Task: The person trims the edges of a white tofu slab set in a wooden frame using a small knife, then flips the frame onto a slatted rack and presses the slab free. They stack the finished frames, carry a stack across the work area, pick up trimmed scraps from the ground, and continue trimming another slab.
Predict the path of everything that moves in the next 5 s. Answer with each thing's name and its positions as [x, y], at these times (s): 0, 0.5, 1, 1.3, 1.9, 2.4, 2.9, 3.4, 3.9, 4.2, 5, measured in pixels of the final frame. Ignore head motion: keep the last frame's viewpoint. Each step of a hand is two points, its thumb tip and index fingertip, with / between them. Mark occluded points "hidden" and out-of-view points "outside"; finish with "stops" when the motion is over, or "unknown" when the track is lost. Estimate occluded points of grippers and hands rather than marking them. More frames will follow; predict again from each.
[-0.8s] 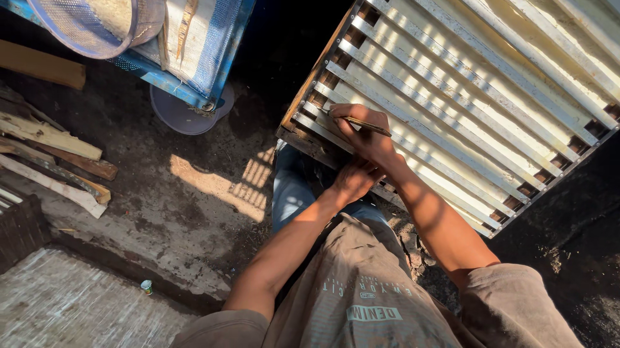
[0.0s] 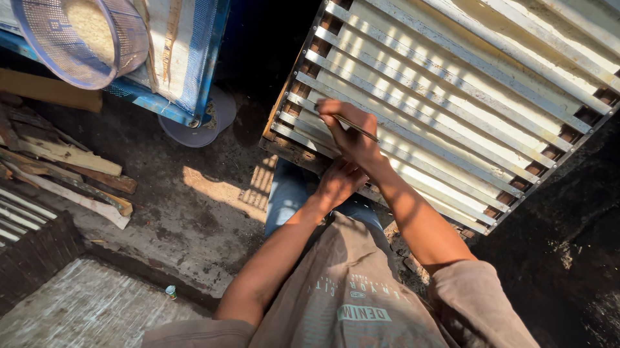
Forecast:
small wooden-handled knife: [347, 122] [347, 118] [550, 227] [362, 98] [511, 157] [525, 167] [366, 52] [563, 132] [515, 103] [580, 101] [616, 76]
left hand: [362, 178]/[369, 165] [364, 180]/[369, 172] [364, 181]/[370, 171] [389, 192]/[401, 164] [391, 194]/[417, 155] [389, 194]/[417, 157] [387, 195]/[405, 161] [388, 193]/[416, 157] stops
right hand: [328, 120]/[328, 115] [326, 115]/[325, 105] [512, 210]/[513, 202] [345, 99]/[344, 91] [473, 150]/[472, 143] [499, 156]/[496, 150] [350, 49]/[352, 41] [522, 122]/[523, 114] [484, 99]/[486, 91] [533, 102]/[537, 92] [571, 78]/[569, 73]

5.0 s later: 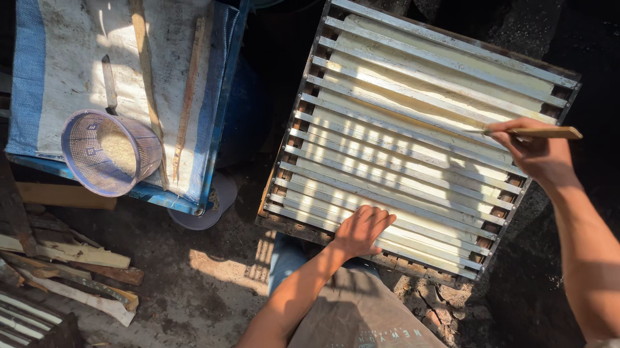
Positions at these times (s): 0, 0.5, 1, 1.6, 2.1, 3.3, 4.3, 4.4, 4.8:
small wooden-handled knife: [525, 132] [447, 113] [391, 51] [578, 123] [377, 45] [576, 79] outside outside [519, 220]
slatted metal cutting guide: [412, 143] [412, 143] [412, 143] [412, 143] [412, 143] [412, 143] [515, 114] [507, 122] [427, 152]
left hand: [376, 249]/[393, 215] [374, 251]/[392, 215] [374, 252]/[391, 217] [373, 254]/[389, 218] [371, 252]/[387, 217] [369, 250]/[388, 218] [350, 226]/[323, 183] [359, 232]/[346, 194] [309, 206]/[291, 179]
right hand: [494, 137]/[492, 134] [429, 116]/[423, 110] [371, 54]/[369, 47] [551, 128]/[552, 123] [354, 46]/[355, 47] [541, 83]/[542, 79] outside outside [503, 218]/[505, 218]

